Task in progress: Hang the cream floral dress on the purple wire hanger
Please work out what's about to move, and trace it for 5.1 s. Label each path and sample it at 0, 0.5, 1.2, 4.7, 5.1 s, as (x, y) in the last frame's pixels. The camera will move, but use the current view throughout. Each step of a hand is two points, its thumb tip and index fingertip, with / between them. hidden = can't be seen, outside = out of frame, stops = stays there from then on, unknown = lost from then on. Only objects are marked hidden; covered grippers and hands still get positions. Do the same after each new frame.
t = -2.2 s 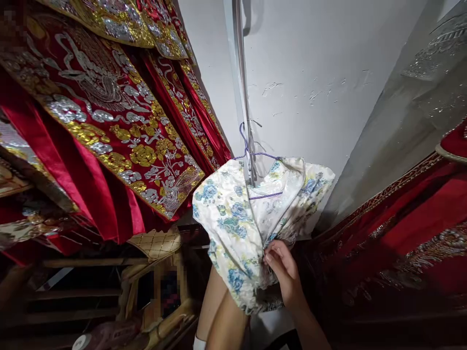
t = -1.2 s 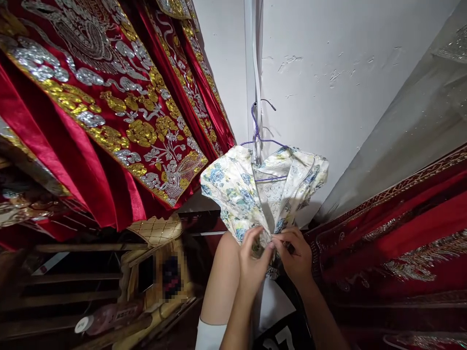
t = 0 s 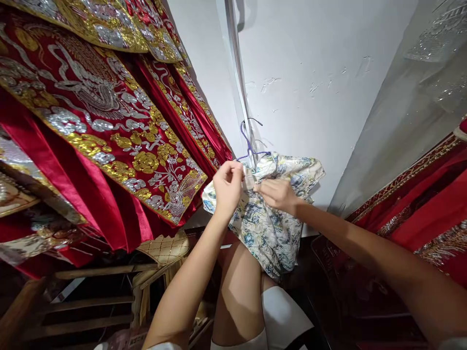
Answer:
cream floral dress: (269, 216) (272, 207) (280, 254) (226, 286) (252, 229)
purple wire hanger: (252, 154) (252, 154) (252, 154) (210, 237) (263, 172)
left hand: (241, 163)/(242, 173) (215, 216)/(215, 218) (287, 270)/(296, 275) (238, 208)/(233, 206) (218, 216)/(236, 209)
right hand: (257, 190)/(258, 200) (273, 231)/(276, 242) (297, 227)/(273, 243) (258, 242)/(245, 206) (287, 195)/(289, 167)

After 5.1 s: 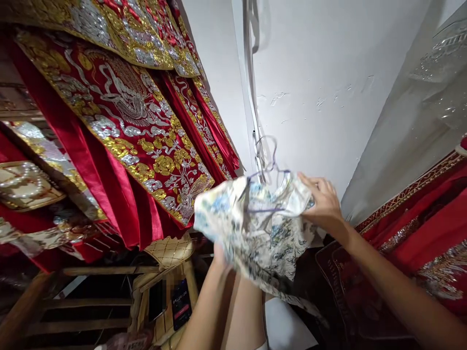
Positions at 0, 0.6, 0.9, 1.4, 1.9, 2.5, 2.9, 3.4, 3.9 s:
cream floral dress: (259, 233) (254, 224) (257, 221) (257, 218) (257, 210) (259, 211) (259, 212) (261, 217) (271, 215)
purple wire hanger: (271, 177) (262, 164) stops
left hand: (227, 218)/(243, 213) (256, 261)/(243, 248) (262, 260)/(247, 244) (261, 261)/(246, 246) (266, 261)/(262, 254) (272, 265)/(274, 268) (270, 266)/(272, 268) (275, 268)/(277, 275) (260, 221)/(261, 214)
right hand: (293, 201)/(296, 173) (269, 268)/(267, 267) (273, 248)/(278, 261) (275, 253)/(277, 262) (272, 255)/(274, 265) (271, 260)/(274, 277) (269, 261)/(272, 279) (278, 204)/(280, 214) (272, 188)/(273, 200)

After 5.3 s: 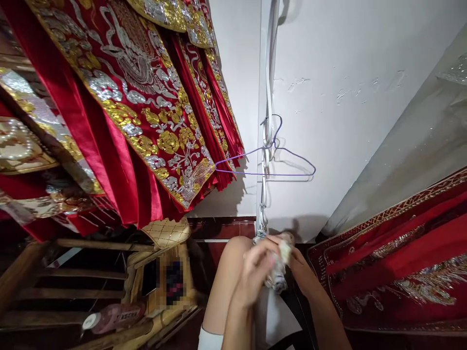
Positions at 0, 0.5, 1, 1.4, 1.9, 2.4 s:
cream floral dress: (277, 267) (294, 285) (316, 244) (263, 219) (266, 222) (272, 224)
purple wire hanger: (270, 156) (270, 156) (270, 156) (270, 156) (275, 154) (284, 158)
left hand: (278, 257)/(283, 265) (280, 246)/(298, 260) (249, 249)/(243, 247) (222, 202)/(222, 197) (222, 192)/(220, 194) (233, 193)/(232, 192)

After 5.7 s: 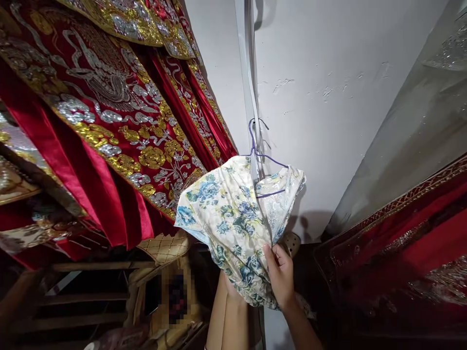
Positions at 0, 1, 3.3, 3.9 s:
cream floral dress: (241, 226) (266, 214) (279, 256) (264, 229)
left hand: (232, 242)/(239, 234) (274, 258)/(276, 267) (259, 249)/(258, 246) (231, 234)/(225, 242)
right hand: (265, 246)/(275, 266) (273, 234)/(273, 249) (276, 232)/(263, 235) (279, 185)/(268, 168)

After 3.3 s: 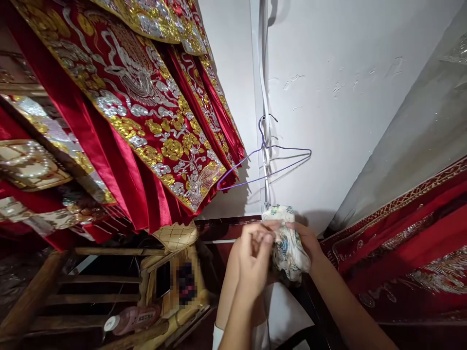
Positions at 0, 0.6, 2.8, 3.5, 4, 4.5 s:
cream floral dress: (287, 243) (271, 220) (289, 195) (246, 237) (261, 208) (258, 210)
purple wire hanger: (264, 157) (264, 157) (243, 148) (254, 185) (275, 153) (275, 153)
left hand: (269, 235)/(268, 234) (240, 224)/(234, 232) (234, 157)/(233, 168) (245, 184)/(253, 184) (259, 230)/(253, 219) (264, 247)/(257, 236)
right hand: (284, 222)/(271, 225) (286, 180)/(276, 163) unknown

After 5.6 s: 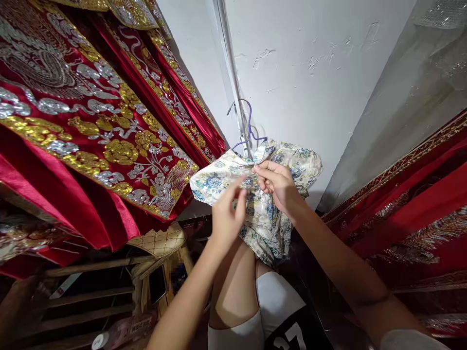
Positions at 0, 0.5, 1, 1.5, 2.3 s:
cream floral dress: (261, 199) (261, 195) (274, 207) (273, 240) (249, 209)
left hand: (246, 193)/(248, 181) (199, 165)/(203, 167) unknown
right hand: (251, 168)/(255, 175) (251, 189)/(260, 195) (264, 243)/(274, 252) (284, 211)/(258, 222) (260, 170)/(257, 156)

